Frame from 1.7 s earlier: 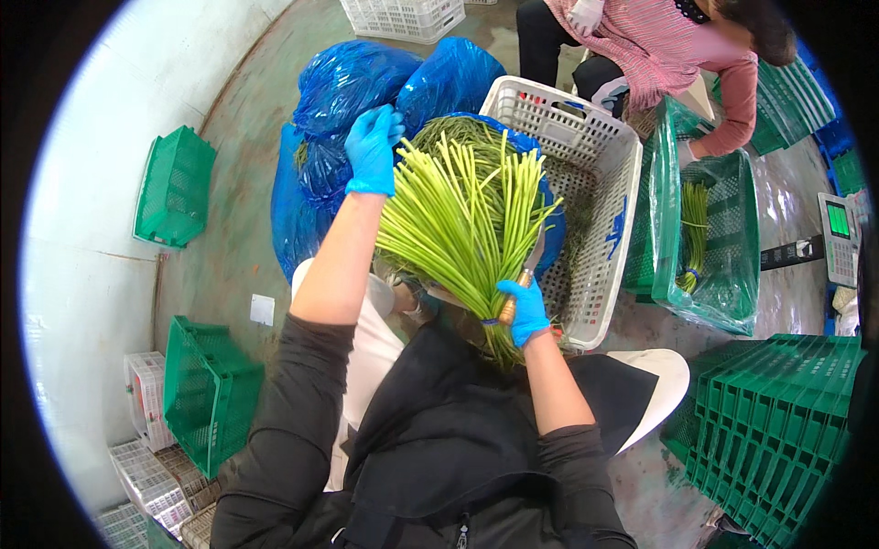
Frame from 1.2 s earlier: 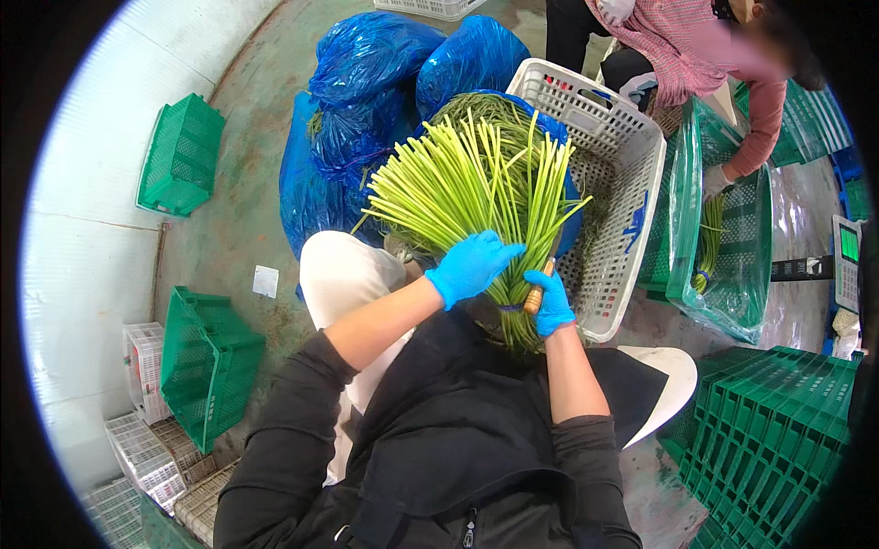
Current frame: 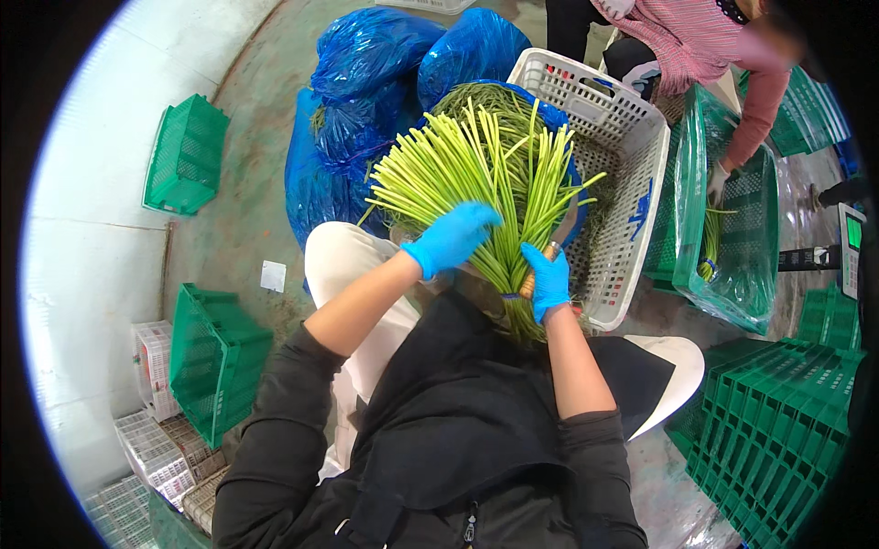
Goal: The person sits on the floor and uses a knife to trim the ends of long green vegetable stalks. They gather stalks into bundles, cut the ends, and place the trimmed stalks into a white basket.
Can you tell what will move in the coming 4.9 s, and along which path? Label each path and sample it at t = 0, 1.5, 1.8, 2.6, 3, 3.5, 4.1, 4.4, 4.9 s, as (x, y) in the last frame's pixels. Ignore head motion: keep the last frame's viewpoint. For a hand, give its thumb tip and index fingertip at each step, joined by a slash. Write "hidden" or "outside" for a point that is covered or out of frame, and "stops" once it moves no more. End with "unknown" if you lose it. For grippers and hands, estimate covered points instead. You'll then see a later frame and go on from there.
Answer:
banded bundle of green stalks: (488, 203) (489, 205) (490, 204) (491, 199) (502, 215) (506, 220) (498, 201) (491, 203) (490, 203)
wooden-handled knife: (554, 247) (563, 264) (565, 262) (559, 227) (640, 284) (852, 215) (648, 250) (550, 242) (569, 259)
single green stalk: hidden hidden hidden (519, 141) (572, 230) (749, 207) (723, 186) stops
left hand: (492, 234)/(494, 220) (516, 263)/(511, 254) (522, 262)/(511, 252) (514, 187)/(522, 191) (487, 116)/(494, 113) (451, 111)/(462, 117) (489, 233)/(497, 222) (499, 250)/(508, 233) (523, 264)/(516, 235)
right hand: (522, 251)/(536, 238) (544, 258)/(551, 243) (543, 260)/(546, 240) (531, 240)/(531, 240) (612, 294)/(614, 296) (843, 216)/(834, 210) (644, 238)/(638, 240) (518, 260)/(536, 251) (540, 261)/(547, 250)

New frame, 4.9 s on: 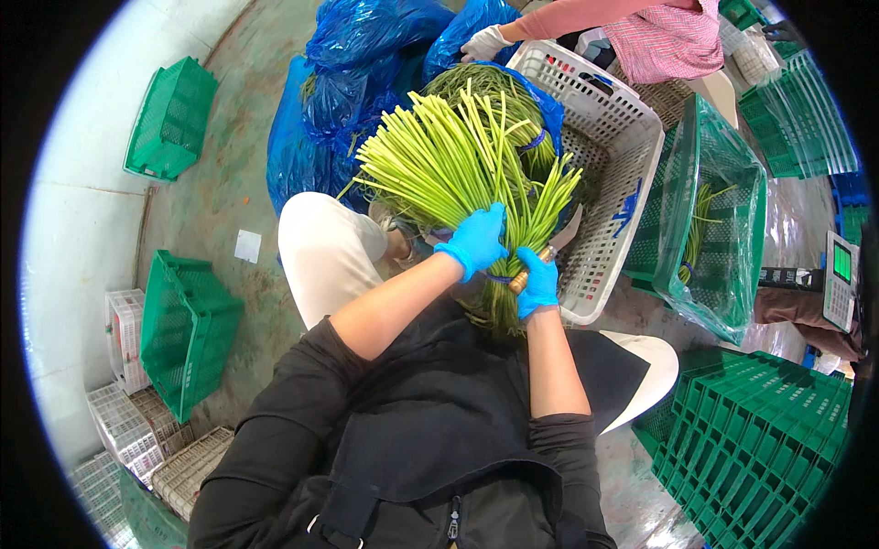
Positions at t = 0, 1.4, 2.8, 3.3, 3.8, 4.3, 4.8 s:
banded bundle of green stalks: (475, 185) (485, 186) (497, 200) (504, 209) (488, 196) (473, 191) (478, 188)
wooden-handled knife: (551, 250) (558, 223) (714, 376) (817, 321) (636, 249) (541, 242) (549, 254)
single green stalk: hidden (512, 182) (649, 277) (804, 279) hidden hidden hidden
left hand: (503, 250)/(499, 220) (503, 163)/(507, 160) (449, 105)/(458, 104) (436, 135)/(442, 138) (466, 193)/(471, 158) (450, 185)/(460, 194) (487, 234)/(496, 219)
right hand: (521, 249)/(529, 238) (524, 233)/(532, 226) (693, 382)/(694, 368) (801, 305)/(804, 293) (605, 255)/(610, 253) (507, 250)/(519, 237) (521, 258)/(527, 246)

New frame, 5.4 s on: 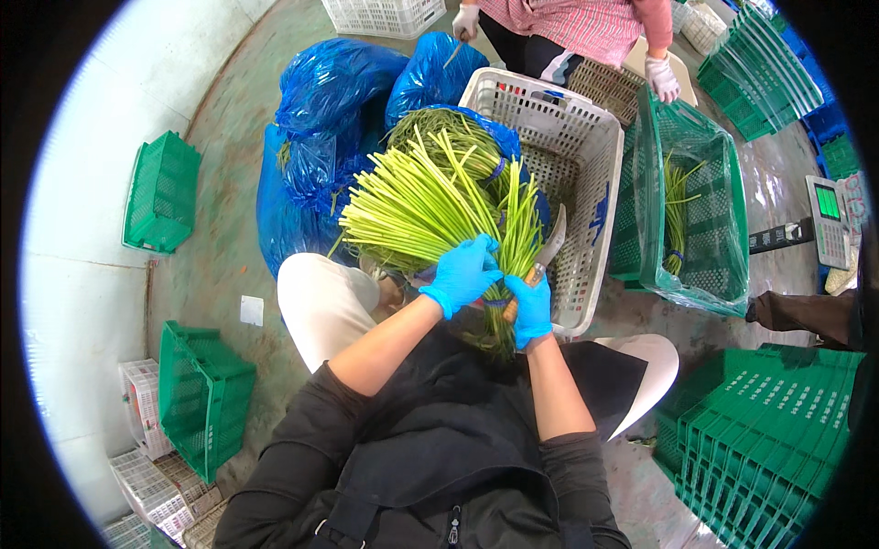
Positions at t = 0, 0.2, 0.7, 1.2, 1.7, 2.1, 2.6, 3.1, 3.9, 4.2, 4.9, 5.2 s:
banded bundle of green stalks: (450, 226) (453, 226) (457, 228) (439, 218) (453, 234) (455, 224) (455, 224) (428, 219) (441, 233) (444, 232) (444, 220) (447, 228)
wooden-handled knife: (538, 268) (539, 265) (534, 253) (511, 250) (760, 301) (817, 193) (567, 251) (478, 211) (524, 225) (505, 227) (512, 236) (504, 241)
single green stalk: hidden hidden hidden (468, 228) (635, 253) (790, 183) hidden hidden hidden hidden hidden hidden
left hand: (496, 273)/(493, 247) (494, 275)/(486, 249) (440, 224)/(448, 215) (446, 208)/(459, 209) (369, 131)/(379, 129) (398, 199)/(396, 193) (428, 237)/(431, 237) (439, 261)/(445, 240) (438, 205)/(446, 199) (438, 211)/(439, 210) (482, 246)/(486, 248) (407, 172)/(417, 172)
right hand: (509, 279)/(519, 262) (508, 279)/(519, 261) (505, 264)/(526, 252) (490, 279)/(492, 277) (728, 310)/(727, 307) (800, 204)/(799, 205) (545, 267)/(551, 265) (455, 241)/(480, 227) (500, 234)/(508, 226) (488, 248)/(493, 241) (484, 254)/(487, 251) (481, 264)/(486, 261)

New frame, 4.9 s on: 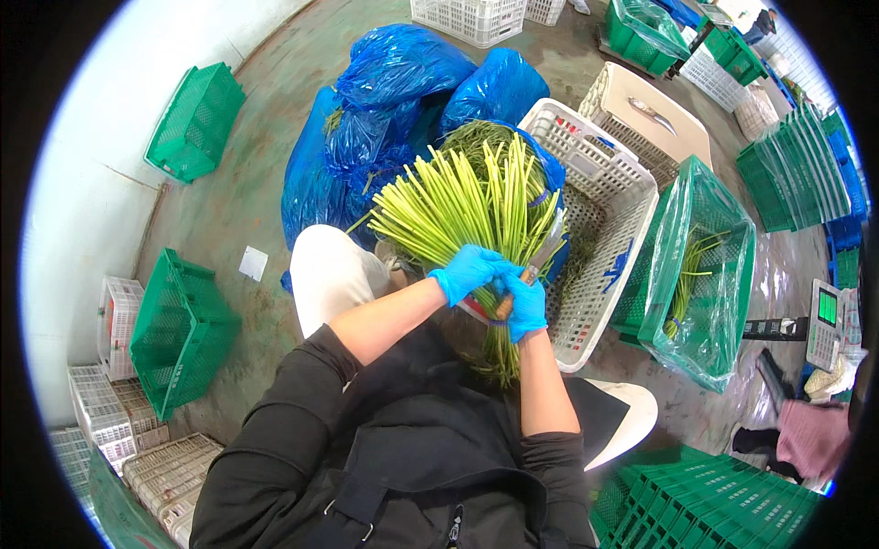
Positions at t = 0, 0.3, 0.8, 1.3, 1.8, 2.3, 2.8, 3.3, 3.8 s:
banded bundle of green stalks: (483, 231) (483, 239) (489, 247) (493, 250) (466, 237) (470, 233) (477, 241) (465, 237) (493, 138)
wooden-handled knife: (536, 264) (527, 266) (550, 285) (560, 271) (532, 249) (533, 248) (538, 302) (599, 266) (616, 165)
left hand: (506, 265)/(509, 269) (455, 175)/(464, 178) (557, 120)/(553, 117) (564, 134)/(580, 110) (448, 290)/(466, 265) (453, 301)/(456, 291) (484, 318)/(486, 321) (515, 248)/(561, 249) (499, 97)/(549, 101)
right hand: (505, 273)/(508, 271) (499, 282)/(505, 280) (523, 286)/(530, 284) (533, 269)/(541, 265) (507, 264)/(511, 258) (504, 271)/(515, 268) (501, 327)/(534, 316) (567, 303)/(573, 279) (577, 232)/(574, 200)

